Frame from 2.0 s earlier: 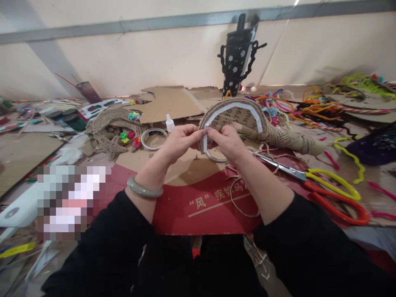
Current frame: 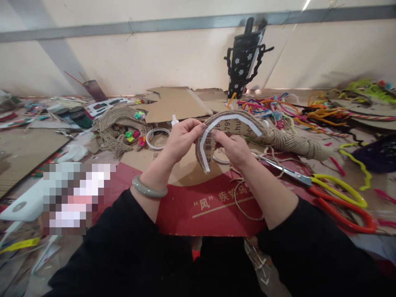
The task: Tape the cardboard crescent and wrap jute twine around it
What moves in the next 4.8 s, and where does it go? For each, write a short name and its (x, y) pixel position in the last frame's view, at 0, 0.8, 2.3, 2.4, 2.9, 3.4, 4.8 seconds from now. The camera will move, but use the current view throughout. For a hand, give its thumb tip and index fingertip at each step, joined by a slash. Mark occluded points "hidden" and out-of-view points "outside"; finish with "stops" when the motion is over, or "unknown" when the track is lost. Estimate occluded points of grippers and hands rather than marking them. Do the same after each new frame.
cardboard crescent with white tape and jute edging: (225, 125) (215, 131) (201, 151) (200, 152) (199, 155) (199, 156) (196, 168)
left hand: (211, 123)/(204, 132) (212, 124)/(205, 131) (209, 129)/(205, 131) (208, 128)/(205, 133) (207, 127)/(204, 133) (210, 129)/(204, 135) (210, 131)/(205, 138)

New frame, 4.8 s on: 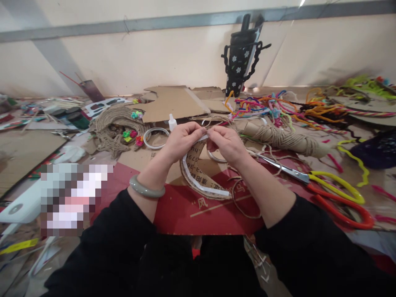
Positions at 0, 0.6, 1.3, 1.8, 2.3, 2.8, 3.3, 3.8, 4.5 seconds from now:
cardboard crescent with white tape and jute edging: (194, 167) (194, 166) (193, 159) (194, 154) (194, 146) (197, 140) (203, 133) (209, 129) (224, 117)
left hand: (207, 130)/(202, 137) (208, 129)/(200, 138) (209, 126)/(199, 139) (207, 123)/(197, 138) (203, 119)/(195, 135) (201, 117)/(195, 133) (199, 116)/(195, 133) (201, 116)/(196, 133) (206, 119)/(198, 136)
right hand: (204, 131)/(210, 144) (206, 121)/(209, 142) (206, 123)/(213, 140) (208, 122)/(211, 136) (212, 118)/(213, 131) (211, 119)/(210, 132) (210, 120)/(209, 130) (208, 123)/(209, 133) (217, 117)/(214, 129)

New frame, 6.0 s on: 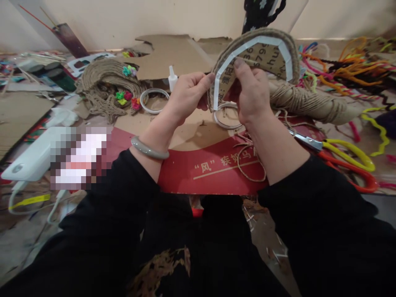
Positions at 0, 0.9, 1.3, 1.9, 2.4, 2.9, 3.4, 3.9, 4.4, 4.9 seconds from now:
cardboard crescent with white tape and jute edging: (254, 51) (253, 57) (260, 55) (265, 47) (270, 44) (269, 40) (264, 28) (244, 7) outside (207, 8)
left hand: (215, 72)/(209, 94) (219, 73)/(209, 97) (220, 79)/(213, 99) (221, 85)/(216, 99) (222, 92)/(217, 101) (219, 90)/(218, 99) (219, 96)/(218, 104) (219, 84)/(215, 93) (218, 82)/(215, 86) (217, 76)/(215, 83)
right hand: (233, 55)/(231, 76) (224, 63)/(222, 86) (232, 58)/(227, 84) (222, 68)/(222, 88) (222, 71)/(225, 89) (228, 64)/(228, 89) (227, 65)/(226, 92) (226, 64)/(224, 94) (219, 79)/(220, 88) (223, 76)/(221, 80)

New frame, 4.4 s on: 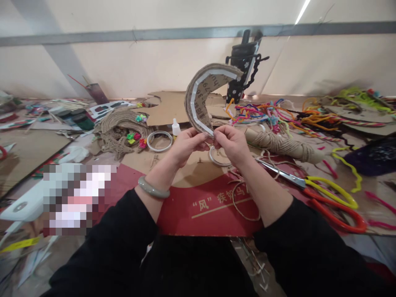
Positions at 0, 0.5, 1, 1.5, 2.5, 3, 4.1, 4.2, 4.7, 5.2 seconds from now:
cardboard crescent with white tape and jute edging: (203, 89) (202, 93) (208, 91) (239, 114) (234, 130) (232, 130) (233, 129) (232, 129) (236, 126) (238, 126)
left hand: (211, 133)/(209, 135) (211, 130)/(209, 133) (205, 127)/(203, 132) (210, 135)/(209, 137) (203, 134)/(207, 134) (202, 134)/(206, 135) (203, 133)/(206, 135) (203, 132)/(205, 133) (207, 134)/(206, 132) (209, 136)/(207, 134)
right hand: (212, 132)/(214, 136) (215, 130)/(214, 131) (213, 131)/(214, 136) (213, 129)/(218, 140) (206, 139)/(210, 151) (207, 140)/(211, 151) (206, 139)/(210, 153) (206, 139)/(210, 153) (209, 135)/(208, 142) (212, 137)/(209, 142)

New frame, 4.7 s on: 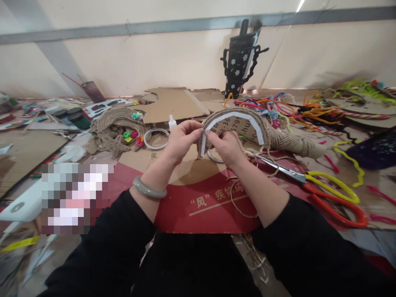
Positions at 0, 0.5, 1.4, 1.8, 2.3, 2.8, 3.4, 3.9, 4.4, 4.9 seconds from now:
cardboard crescent with white tape and jute edging: (233, 121) (235, 121) (231, 122) (230, 122) (230, 120) (222, 121) (212, 128) (206, 132) (199, 141) (202, 146)
right hand: (205, 131)/(205, 139) (208, 133)/(206, 139) (207, 135)/(209, 145) (207, 135)/(210, 145) (212, 126)/(207, 135) (211, 128)/(209, 136) (209, 127)/(207, 138) (206, 129)/(206, 138) (208, 131)/(205, 134) (209, 132)/(212, 136)

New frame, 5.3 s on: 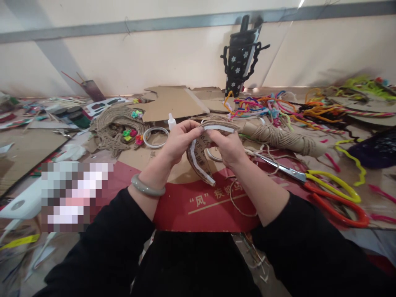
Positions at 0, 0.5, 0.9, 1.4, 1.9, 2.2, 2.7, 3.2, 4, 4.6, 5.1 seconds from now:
cardboard crescent with white tape and jute edging: (200, 143) (199, 144) (200, 144) (199, 147) (199, 150) (199, 150) (198, 154) (199, 153) (202, 149) (207, 141) (208, 142)

